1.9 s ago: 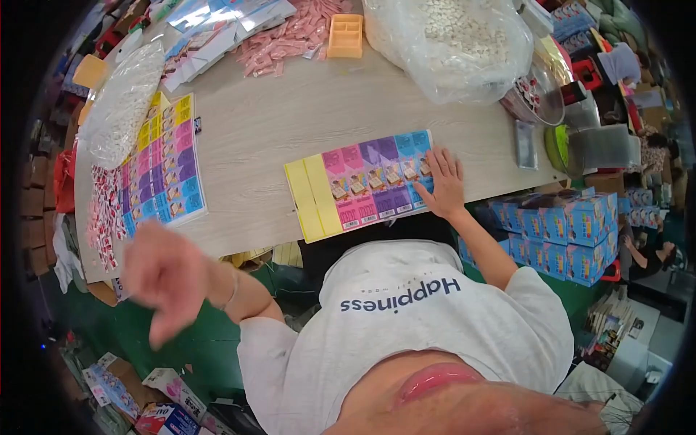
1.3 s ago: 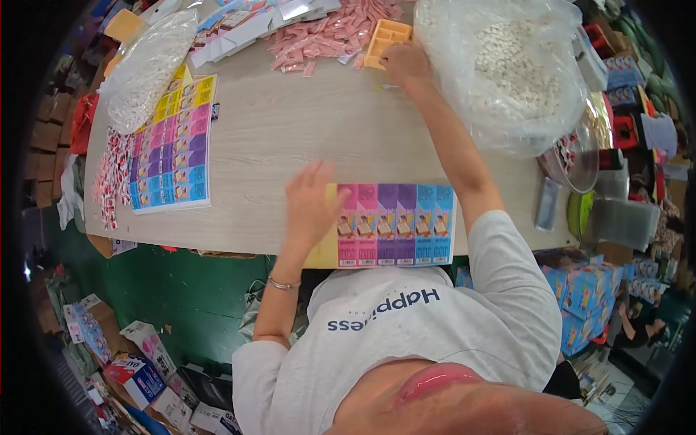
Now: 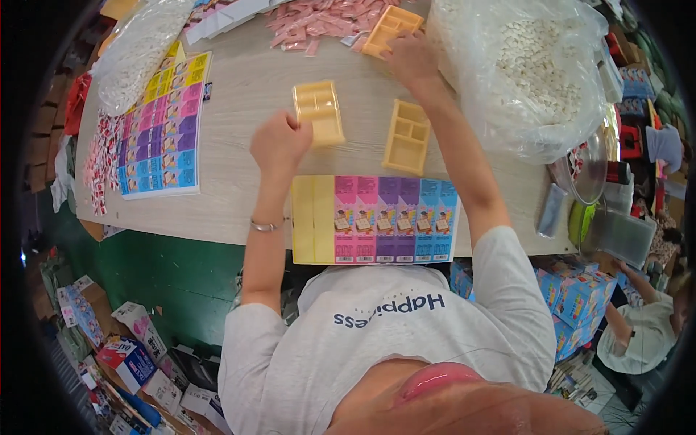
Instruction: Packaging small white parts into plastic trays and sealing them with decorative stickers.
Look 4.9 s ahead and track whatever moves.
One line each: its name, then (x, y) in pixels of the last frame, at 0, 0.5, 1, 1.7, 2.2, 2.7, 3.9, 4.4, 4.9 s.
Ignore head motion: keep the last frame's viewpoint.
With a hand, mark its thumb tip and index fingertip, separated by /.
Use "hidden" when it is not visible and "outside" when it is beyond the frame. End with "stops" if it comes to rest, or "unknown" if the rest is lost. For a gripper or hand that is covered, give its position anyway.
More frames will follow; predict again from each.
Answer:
yellow plastic compartment tray: (319, 113) (309, 130) (294, 132) (272, 140) (274, 141) (274, 141) (268, 138) stops
yellow plastic compartment tray: hidden (392, 34) (349, 125) (318, 129) (308, 132) stops
yellow plastic compartment tray: hidden hidden (380, 46) (368, 114) (362, 130) (349, 130) stops
yellow plastic compartment tray: hidden hidden hidden hidden hidden (416, 75) (439, 132) (438, 130) (437, 137)
left hand: (304, 120)/(292, 128) (319, 136)/(311, 103) (337, 138)/(334, 100) (305, 133)/(312, 105) (371, 139)/(368, 101) (412, 155)/(412, 112) (303, 152)/(275, 117) (293, 144)/(268, 116) (242, 182)/(222, 164)
right hand: (388, 43)/(391, 42) (385, 54)/(386, 53) (379, 58)/(384, 55) (374, 145)/(378, 142) (394, 57)/(404, 55) (420, 90)/(421, 86) (439, 168)/(437, 162) (430, 163)/(428, 153) (542, 113)/(549, 102)

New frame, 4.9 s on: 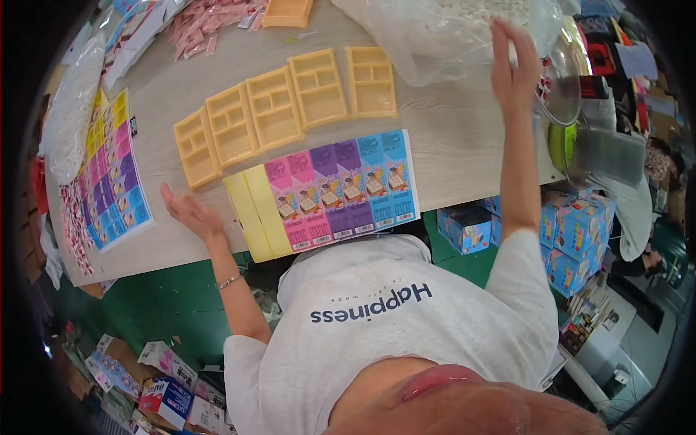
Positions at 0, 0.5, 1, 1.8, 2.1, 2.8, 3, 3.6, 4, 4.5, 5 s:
handful of small white parts: hidden hidden hidden (375, 96) (375, 104) (385, 105) (383, 106) (383, 107) (385, 107) (379, 106) (377, 107)
left hand: (185, 195)/(166, 183) (174, 207)/(168, 188) (172, 208)/(166, 195) (371, 119)/(363, 83) (371, 122)/(363, 86) unknown
right hand: (490, 32)/(496, 18) outside outside (382, 61)/(373, 74) (396, 64)/(384, 71) (398, 115)/(398, 102) (399, 111)/(402, 104) (390, 111)/(389, 102) (414, 103)/(413, 99) (394, 105)/(394, 98) outside

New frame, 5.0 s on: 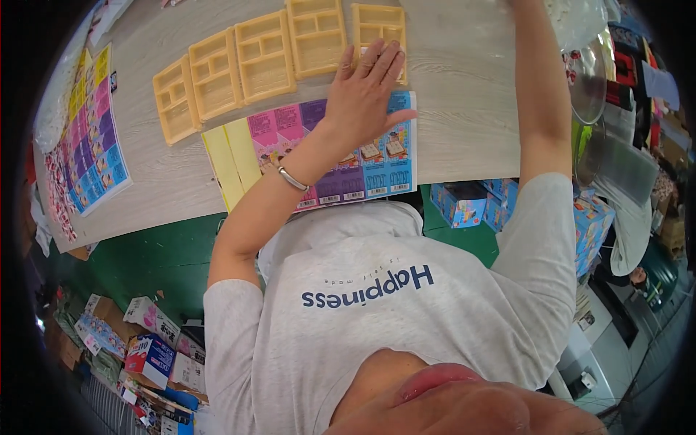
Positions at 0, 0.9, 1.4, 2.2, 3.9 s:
handful of small white parts: hidden (346, 34) (326, 55) (342, 57) (327, 56)
left hand: (412, 112)/(401, 55) (325, 78)/(312, 29) (324, 75)/(313, 34) (345, 86)/(333, 41) (303, 66)/(313, 47)
right hand: outside (356, 1)/(343, 4) outside/(356, 8) (355, 28)/(351, 27) (327, 70)/(328, 59)

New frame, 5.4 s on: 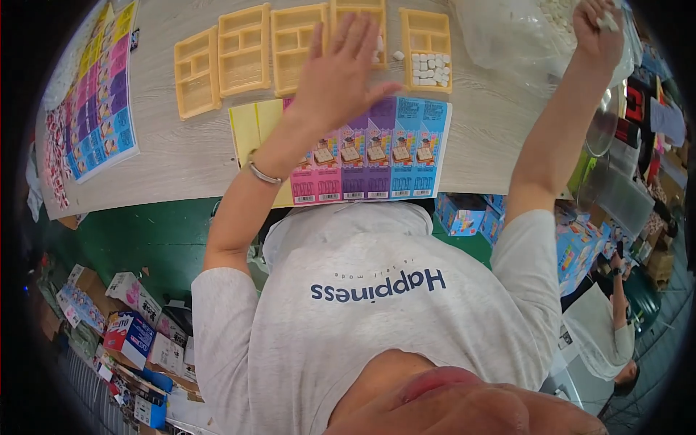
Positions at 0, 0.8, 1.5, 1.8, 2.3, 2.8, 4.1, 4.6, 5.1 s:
handful of small white parts: (378, 48) hidden hidden hidden hidden hidden (365, 42) stops
handful of small white parts: (606, 21) (321, 56) (315, 64) (324, 62) (337, 66) (332, 57) (312, 58) (311, 61) (331, 55)
left hand: (388, 77)/(372, 21) (316, 80)/(300, 15) (317, 75)/(302, 49) (320, 81)/(309, 50) (351, 91)/(342, 43) (350, 89)/(334, 45) (298, 71)/(259, 33) (298, 71)/(295, 35) (344, 81)/(326, 31)
right hand: (609, 7)/outside (339, 16)/(328, 25) (340, 46)/(336, 33) (343, 58)/(340, 48) (322, 27)/(327, 23) (343, 23)/(345, 18) (390, 47)/(391, 36) (343, 58)/(342, 47) (363, 46)/(364, 31)

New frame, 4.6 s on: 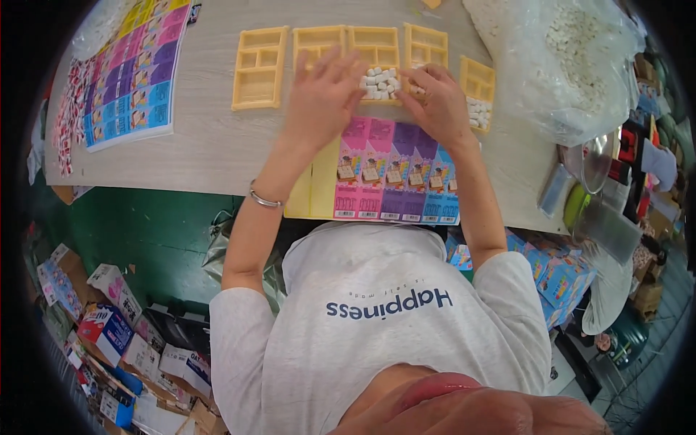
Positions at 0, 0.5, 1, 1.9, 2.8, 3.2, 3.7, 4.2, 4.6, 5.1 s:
yellow plastic compartment tray: (318, 54) (318, 54) (318, 54) (318, 54) (318, 54) (318, 54) (318, 54) (318, 54) (337, 62) (338, 66)
handful of small white parts: (380, 84) (397, 83) stops
handful of small white parts: hidden hidden hidden (382, 60) (346, 82) (351, 84) (343, 83) (344, 82) (352, 80) (345, 82)
left hand: (360, 90)/(365, 56) (397, 108)/(391, 60) (401, 110)/(388, 55) (356, 98)/(346, 45) (344, 100)/(333, 60) (363, 119)/(342, 65) (353, 111)/(344, 104) (329, 83)/(327, 79) (355, 107)/(349, 70) (347, 103)/(330, 52)
right hand: (402, 88)/(404, 78) (425, 81)/(428, 69) (564, 58)/(555, 50) (412, 25)/(406, 29) (376, 36)/(366, 35) (379, 33)/(368, 28) (367, 87)/(365, 72) (413, 46)/(402, 39) (371, 63)/(371, 53) (377, 88)/(375, 79)

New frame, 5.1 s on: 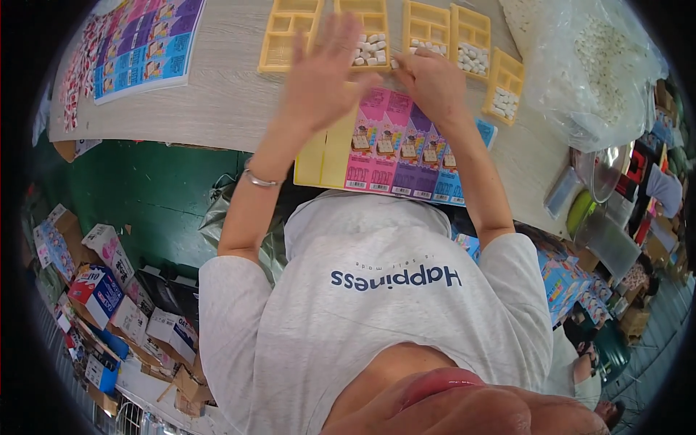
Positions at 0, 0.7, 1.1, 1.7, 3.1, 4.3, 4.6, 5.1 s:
yellow plastic compartment tray: (287, 34) (287, 34) (299, 35) (298, 41) (300, 40) (296, 36) (296, 38) (292, 42)
handful of small white parts: hidden hidden hidden (319, 34) (314, 59) (309, 48) (308, 48) (291, 57)
left hand: (367, 71)/(356, 20) (395, 64)/(374, 1) (304, 75)/(303, 17) (318, 74)/(289, 20) (321, 92)/(302, 54) (323, 79)/(323, 46) (318, 77)/(312, 49) (334, 85)/(319, 44)
right hand: (398, 62)/(397, 53) (589, 42)/(594, 46) (600, 50)/(612, 55) (322, 7)/(317, 13) (287, 29)/(295, 18) (339, 47)/(332, 37) (324, 54)/(323, 45) (625, 50)/(633, 50)

